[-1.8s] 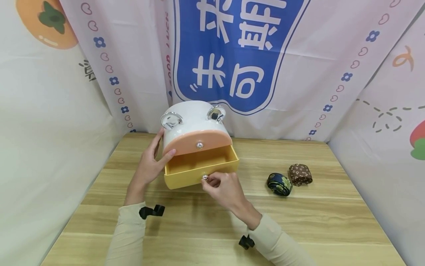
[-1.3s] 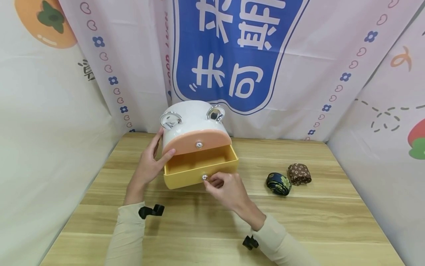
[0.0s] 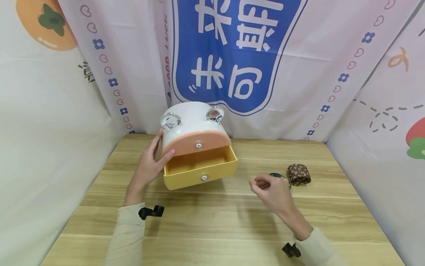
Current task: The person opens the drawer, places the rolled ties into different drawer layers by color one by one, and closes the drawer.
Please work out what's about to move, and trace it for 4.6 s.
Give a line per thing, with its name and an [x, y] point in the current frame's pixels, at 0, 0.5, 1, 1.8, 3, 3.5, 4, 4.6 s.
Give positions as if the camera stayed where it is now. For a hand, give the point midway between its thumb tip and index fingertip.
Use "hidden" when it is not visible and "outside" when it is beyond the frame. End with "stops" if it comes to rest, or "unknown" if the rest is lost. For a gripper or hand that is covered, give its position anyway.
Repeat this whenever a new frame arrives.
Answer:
right hand: [246, 182] [262, 182] [280, 185] [299, 182] [294, 178] [293, 178] [294, 179] [297, 179]

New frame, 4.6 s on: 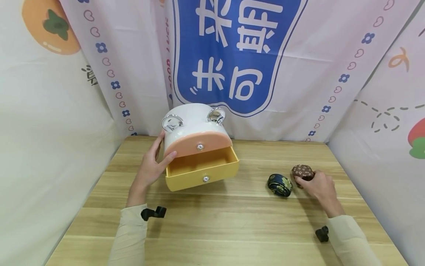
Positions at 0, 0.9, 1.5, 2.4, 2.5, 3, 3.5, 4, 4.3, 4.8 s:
brown patterned rolled tie: [302, 173] [304, 172] [303, 167] [290, 157] [287, 156] [270, 153] [259, 154] [254, 149] [247, 146] [230, 150]
right hand: [298, 180] [300, 178] [298, 174] [285, 163] [282, 162] [266, 159] [256, 158] [250, 153] [244, 152] [226, 156]

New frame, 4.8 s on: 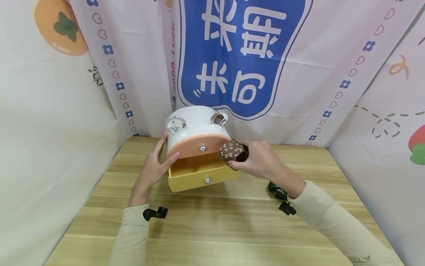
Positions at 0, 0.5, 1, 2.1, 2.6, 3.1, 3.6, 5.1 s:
brown patterned rolled tie: [233, 152] [223, 155] [217, 158] [207, 161] stops
right hand: [229, 158] [221, 163] [215, 160] [205, 165] [202, 166] [202, 166] [212, 163] [199, 193]

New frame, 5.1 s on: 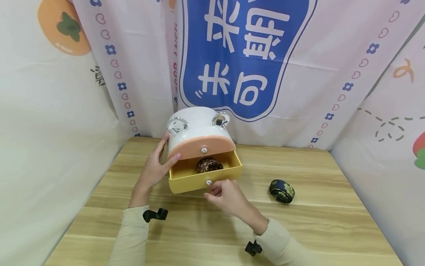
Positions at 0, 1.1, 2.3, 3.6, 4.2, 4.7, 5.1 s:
yellow drawer: [206, 178] [204, 176] [203, 167] [203, 163] stops
right hand: [200, 194] [197, 187] [196, 177] [196, 173] [197, 176] [200, 182] [198, 184]

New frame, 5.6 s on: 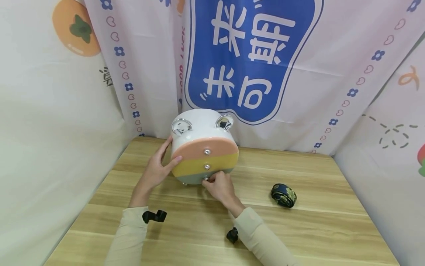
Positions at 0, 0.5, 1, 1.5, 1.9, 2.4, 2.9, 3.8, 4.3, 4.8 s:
gray-green drawer: [203, 178] [203, 177] [204, 178] [204, 180] [205, 182] [206, 185] [208, 188] stops
right hand: [201, 185] [202, 185] [201, 186] [202, 189] [204, 193] [205, 198] [206, 203] [205, 206] [228, 206] [259, 201]

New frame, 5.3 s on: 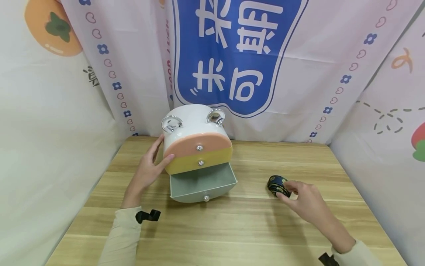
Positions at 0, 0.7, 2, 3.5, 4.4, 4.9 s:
navy floral rolled tie: [279, 185] [279, 185] [278, 186] [250, 170] [215, 174] [207, 178]
right hand: [274, 190] [280, 188] [277, 188] [251, 173] [213, 175] [203, 178]

